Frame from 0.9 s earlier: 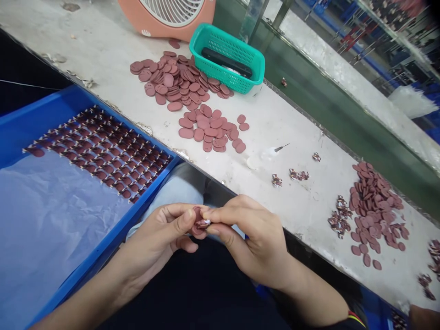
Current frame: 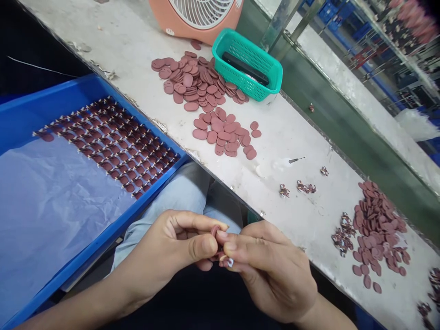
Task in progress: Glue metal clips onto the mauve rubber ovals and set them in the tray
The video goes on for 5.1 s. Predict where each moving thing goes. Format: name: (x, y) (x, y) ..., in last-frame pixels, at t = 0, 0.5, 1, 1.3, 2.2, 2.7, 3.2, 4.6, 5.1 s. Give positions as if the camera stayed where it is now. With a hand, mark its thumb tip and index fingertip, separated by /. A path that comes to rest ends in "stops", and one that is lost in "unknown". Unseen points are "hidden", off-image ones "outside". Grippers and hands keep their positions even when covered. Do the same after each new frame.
mauve rubber oval: (216, 238) (214, 251) (214, 253) (214, 250) (217, 231) (216, 226) (204, 221) (11, 141) (25, 139)
shiny metal clip: (225, 260) (229, 276) (225, 288) (224, 284) (225, 240) (222, 230) (209, 218) (13, 135) (26, 134)
left hand: (226, 240)/(230, 239) (221, 264)/(229, 240) (226, 273)/(231, 242) (227, 269)/(235, 241) (226, 223)/(228, 229) (220, 217)/(224, 223) (204, 207)/(208, 218) (38, 140)/(34, 140) (47, 139)/(39, 138)
right hand: (236, 263)/(222, 250) (228, 285)/(237, 250) (240, 279)/(226, 270) (235, 272)/(227, 265) (230, 241)/(224, 235) (232, 244)/(237, 202) (217, 228)/(212, 209) unknown

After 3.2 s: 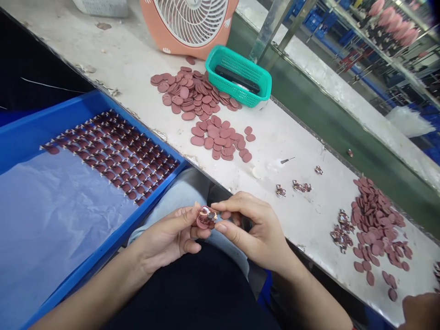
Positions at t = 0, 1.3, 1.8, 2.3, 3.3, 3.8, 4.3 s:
mauve rubber oval: (203, 220) (24, 156) (35, 153) (60, 151) stops
shiny metal clip: (208, 216) (25, 151) (37, 148) (55, 146) stops
translucent glue bottle with needle tip: (271, 167) (271, 167) (271, 167) (271, 167) (240, 213) (288, 212) hidden
mauve rubber oval: hidden hidden hidden hidden (213, 239) (195, 204) (204, 213)
left hand: (204, 207)/(207, 217) (47, 154)/(42, 154) (54, 152)/(47, 151) (143, 149)/(129, 123) (215, 228)/(214, 233) (192, 197)/(201, 195) (201, 209)/(205, 197)

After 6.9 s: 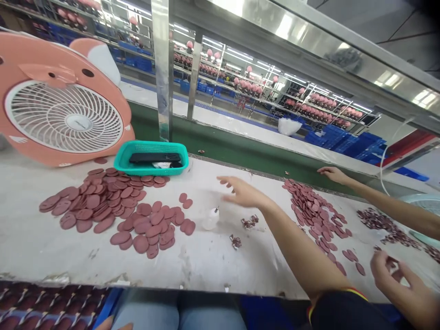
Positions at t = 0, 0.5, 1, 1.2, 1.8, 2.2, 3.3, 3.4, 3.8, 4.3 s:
shiny metal clip: hidden hidden (225, 225) outside outside outside outside outside outside outside
right hand: (217, 198)/(215, 180) (207, 149)/(210, 148) (229, 228)/(224, 224) outside outside outside outside outside outside outside

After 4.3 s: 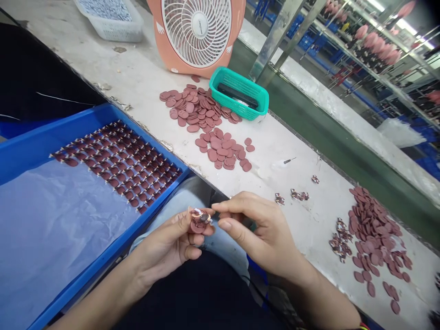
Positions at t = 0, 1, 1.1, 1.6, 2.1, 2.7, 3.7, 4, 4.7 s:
mauve rubber oval: (198, 224) (169, 221) (169, 219) hidden hidden (230, 244) (230, 292) (224, 282) (220, 276)
shiny metal clip: (201, 217) (192, 191) (210, 184) (189, 200) (215, 210) (263, 235) (247, 293) (237, 284) (231, 285)
left hand: (205, 215)/(208, 218) (174, 194)/(188, 195) (167, 194)/(185, 192) (181, 195)/(212, 207) (226, 251)/(223, 247) (233, 242)/(233, 233) (229, 290)/(232, 279) (225, 282)/(227, 273) (222, 279)/(222, 272)
right hand: (221, 222)/(212, 211) (197, 199)/(196, 192) (211, 188)/(209, 186) (192, 207)/(190, 196) (218, 216)/(217, 207) (262, 246)/(265, 233) (248, 304)/(246, 294) (239, 294)/(237, 287) (235, 292)/(229, 287)

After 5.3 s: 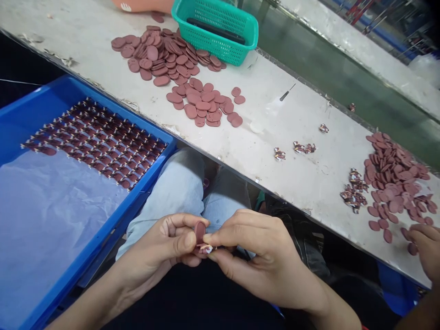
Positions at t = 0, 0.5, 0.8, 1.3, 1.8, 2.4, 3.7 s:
mauve rubber oval: (200, 236) (194, 241) (188, 252) (182, 234) (169, 228) (132, 204) (7, 179)
shiny metal clip: (206, 248) (202, 263) (198, 280) (191, 253) (172, 235) (133, 199) (18, 172)
left hand: (200, 234)/(204, 230) (195, 252)/(201, 233) (189, 271)/(199, 238) (183, 242)/(193, 228) (165, 229)/(176, 222) (122, 199)/(148, 197) (32, 167)/(41, 174)
right hand: (213, 250)/(199, 251) (210, 261)/(195, 259) (204, 267)/(194, 270) (197, 249)/(185, 248) (180, 236)/(165, 236) (143, 209)/(123, 193) (71, 181)/(57, 173)

